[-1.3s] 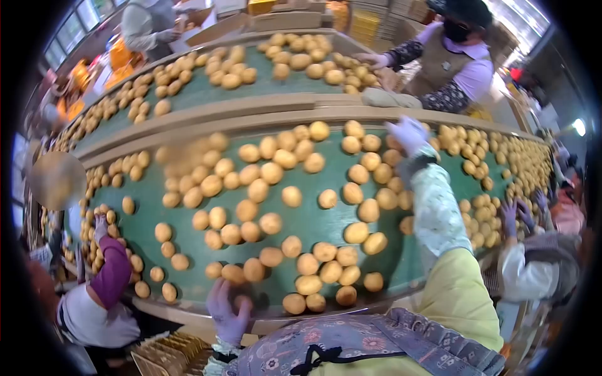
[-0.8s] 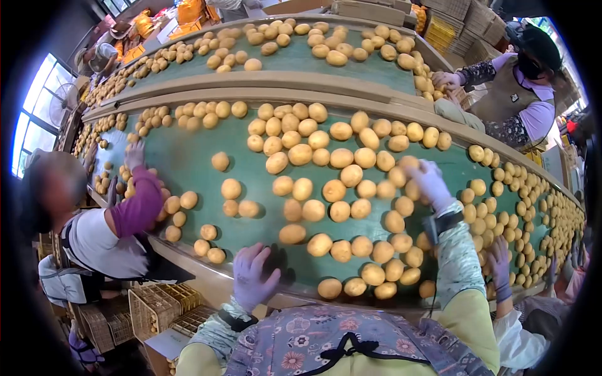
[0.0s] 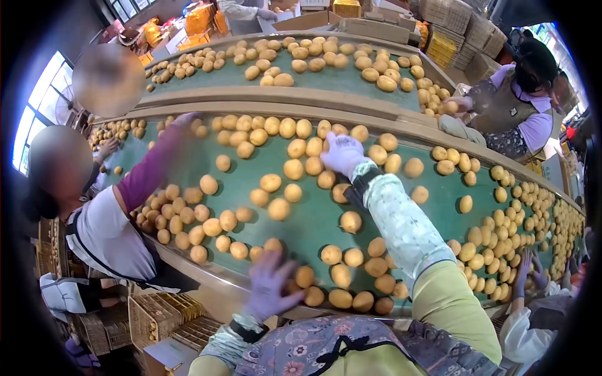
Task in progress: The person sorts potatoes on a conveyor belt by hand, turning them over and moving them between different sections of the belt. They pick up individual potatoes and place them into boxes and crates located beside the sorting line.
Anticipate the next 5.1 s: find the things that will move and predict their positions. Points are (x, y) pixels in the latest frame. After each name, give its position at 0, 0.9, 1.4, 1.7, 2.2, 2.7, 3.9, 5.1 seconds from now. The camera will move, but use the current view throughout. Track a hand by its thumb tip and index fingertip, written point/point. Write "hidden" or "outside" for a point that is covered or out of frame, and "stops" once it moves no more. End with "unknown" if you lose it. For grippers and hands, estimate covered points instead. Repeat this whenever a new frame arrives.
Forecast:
heap of yellow potatoes: hidden hidden hidden hidden hidden (121, 191) (121, 191) (235, 220)
yellow potato: (330, 146) (236, 188) hidden hidden hidden hidden hidden hidden
yellow potato: hidden (206, 166) (179, 190) (174, 194) hidden hidden hidden hidden
yellow potato: hidden hidden (193, 167) (193, 167) (172, 176) hidden hidden hidden
left hand: (302, 290)/(297, 264) (209, 253)/(202, 233) (171, 237)/(156, 220) (164, 233)/(152, 214) (152, 227)/(144, 207) (140, 221)/(135, 203) (123, 210)/(122, 196) (327, 185)/(335, 194)
right hand: (324, 151)/(329, 140) (212, 153)/(218, 144) (182, 196)/(190, 181) (199, 154)/(211, 147) (182, 184)/(189, 182) (195, 285)/(209, 292) (226, 308)/(241, 313) (250, 214)/(255, 205)

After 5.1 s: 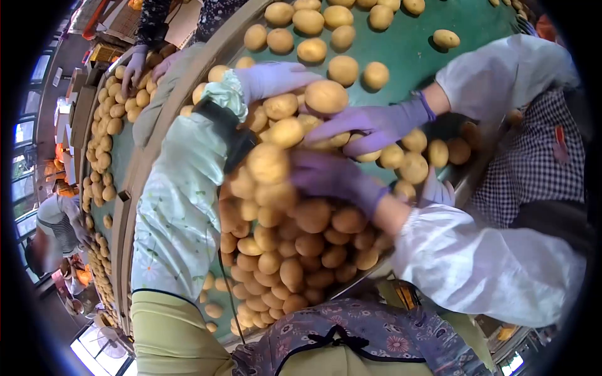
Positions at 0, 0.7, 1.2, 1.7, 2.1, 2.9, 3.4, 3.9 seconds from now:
heap of yellow potatoes: (287, 202) (170, 336) (155, 347) (157, 355) (141, 350) hidden hidden hidden
small cluster of potatoes: hidden hidden hidden hidden hidden (159, 339) (158, 353) (153, 369)
left hand: (296, 74)/(311, 73) (176, 299)/(188, 292) (151, 329)/(156, 326) (142, 336)/(138, 330) (201, 361)/(197, 358) (191, 361)/(187, 359) (161, 362)/(153, 361) (168, 365)/(164, 363)
right hand: (280, 180)/(271, 169) (212, 312)/(211, 303) (164, 340)/(166, 329) (167, 350)/(166, 344) (182, 339)/(184, 330) (152, 334)/(142, 329) (156, 359)/(147, 351) (150, 336)/(139, 331)

